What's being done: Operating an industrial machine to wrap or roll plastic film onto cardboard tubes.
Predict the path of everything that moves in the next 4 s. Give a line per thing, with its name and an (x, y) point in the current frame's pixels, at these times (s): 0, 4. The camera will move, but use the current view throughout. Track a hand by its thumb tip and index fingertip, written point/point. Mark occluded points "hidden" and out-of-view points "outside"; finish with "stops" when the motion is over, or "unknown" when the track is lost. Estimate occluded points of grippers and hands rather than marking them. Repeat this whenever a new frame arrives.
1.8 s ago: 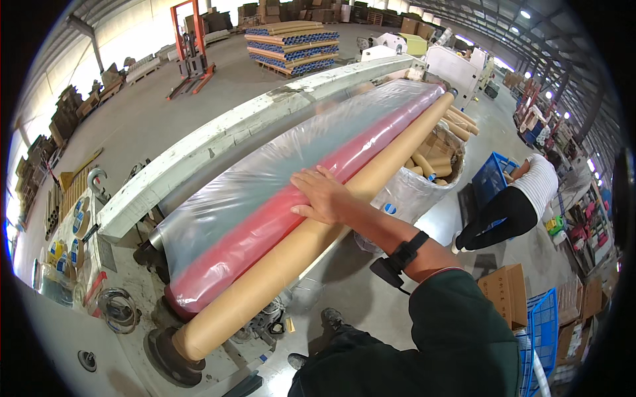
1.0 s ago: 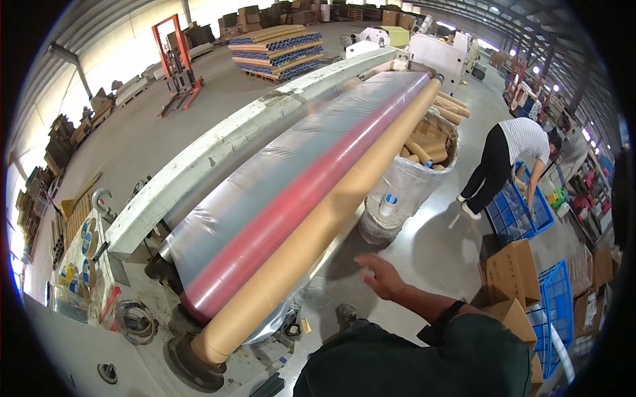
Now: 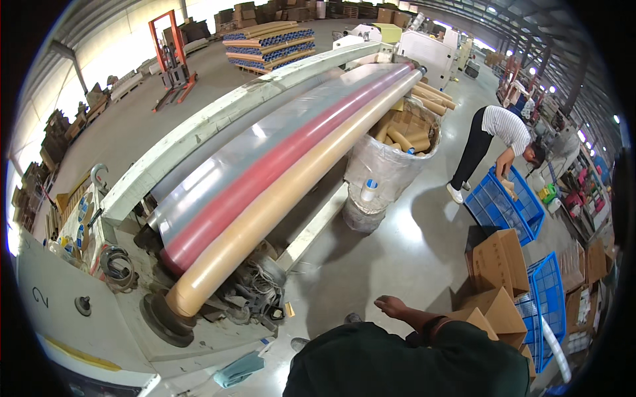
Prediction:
right hand: (376, 303)/(377, 304) (580, 247)/(578, 249)

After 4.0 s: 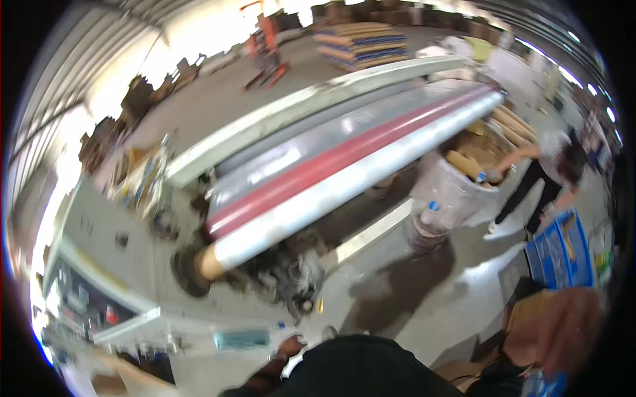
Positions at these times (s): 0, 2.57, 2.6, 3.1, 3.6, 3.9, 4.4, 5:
glass jar of green tea: hidden (26, 264) (26, 264) (26, 264) (31, 268) hidden (124, 371) outside
left hand: (305, 345)/(300, 338) (198, 383)/(197, 384) (184, 384)/(182, 384) unknown

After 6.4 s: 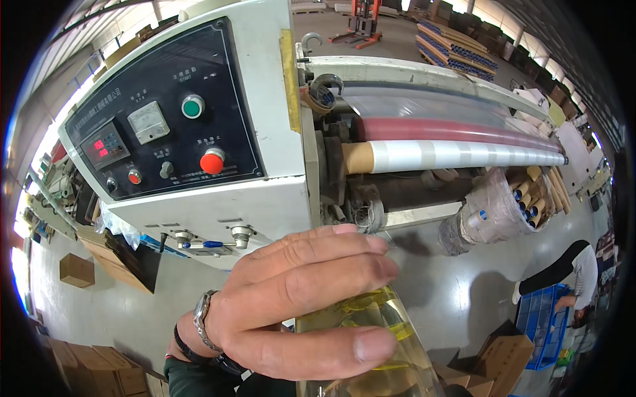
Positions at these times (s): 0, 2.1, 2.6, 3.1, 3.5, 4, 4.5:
glass jar of green tea: (366, 347) (135, 21) (137, 21) stops
left hand: (373, 356)/(387, 331) (141, 10)/(129, 9) unknown
right hand: (396, 339)/(394, 339) (384, 342)/(384, 341) (374, 346)/(375, 339) (381, 350)/(382, 346) (394, 341)/(394, 333) (398, 363)/(393, 366) (409, 360)/(405, 362)

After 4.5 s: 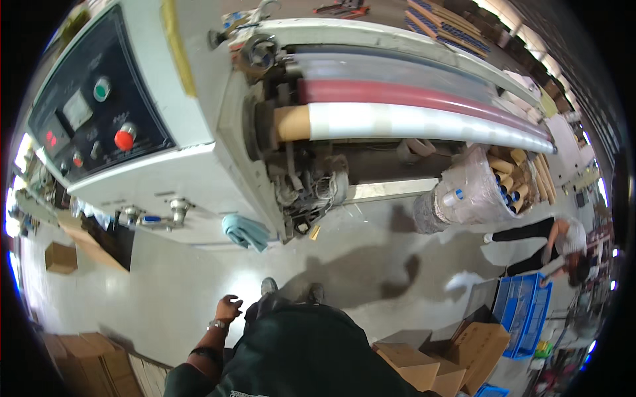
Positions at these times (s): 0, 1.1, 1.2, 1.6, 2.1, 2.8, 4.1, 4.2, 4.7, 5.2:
left hand: (241, 312)/(240, 303) (139, 233)/(129, 221) (151, 219)/(143, 208) (143, 217)/(142, 213) stops
right hand: (370, 344)/(367, 347) (212, 242)/(207, 228) (188, 233)/(182, 219) (155, 228)/(159, 226) (163, 230)/(164, 227) (159, 227)/(163, 226) stops

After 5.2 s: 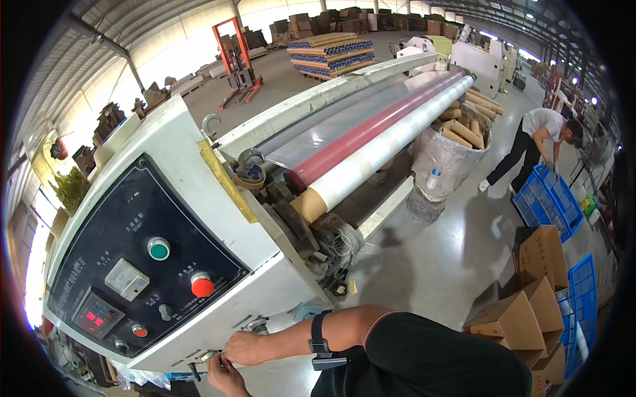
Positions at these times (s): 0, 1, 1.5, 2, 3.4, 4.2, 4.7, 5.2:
long cardboard tube wound with clear film: (388, 145) (388, 145) (406, 139) (409, 148) (418, 173) (445, 142) (426, 129) (414, 158)
thin metal cutting blade: hidden hidden (378, 66) (356, 78) hidden hidden (380, 69) hidden
left hand: (223, 357)/(221, 355) (364, 236)/(350, 204) (360, 188)/(349, 156) (365, 187)/(347, 165) (264, 226)/(261, 224) (360, 159)/(350, 161) (386, 142)/(378, 133) (325, 222)/(313, 232)
right hand: (238, 355)/(239, 353) (424, 228)/(421, 224) (427, 110)/(425, 107) (359, 80)/(361, 85) (382, 144)/(381, 146) (471, 74)/(470, 75) (386, 70)/(381, 70) (442, 100)/(432, 92)

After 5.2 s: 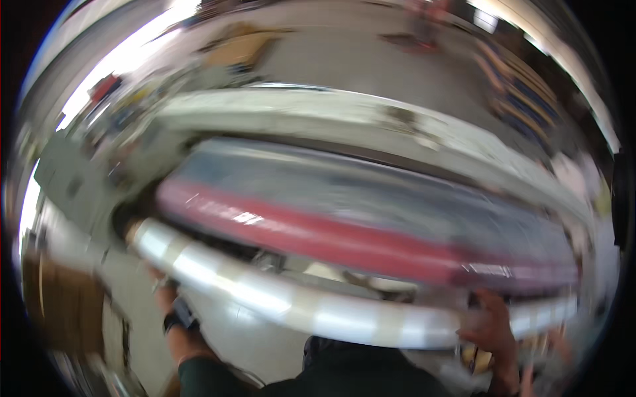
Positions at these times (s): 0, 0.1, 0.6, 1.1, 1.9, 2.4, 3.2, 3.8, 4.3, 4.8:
long cardboard tube wound with clear film: (328, 316) (372, 327) (477, 305) (547, 297) (578, 283) hidden hidden hidden hidden hidden
left hand: (165, 258)/(162, 251) (159, 264)/(160, 259) (203, 264)/(200, 252) (491, 314)/(484, 297) (545, 300)/(538, 292) (589, 287)/(587, 277) unknown
right hand: (462, 330)/(479, 294) (441, 337)/(451, 303) (489, 325)/(504, 302) (541, 302)/(553, 288) (582, 285)/(579, 274) unknown

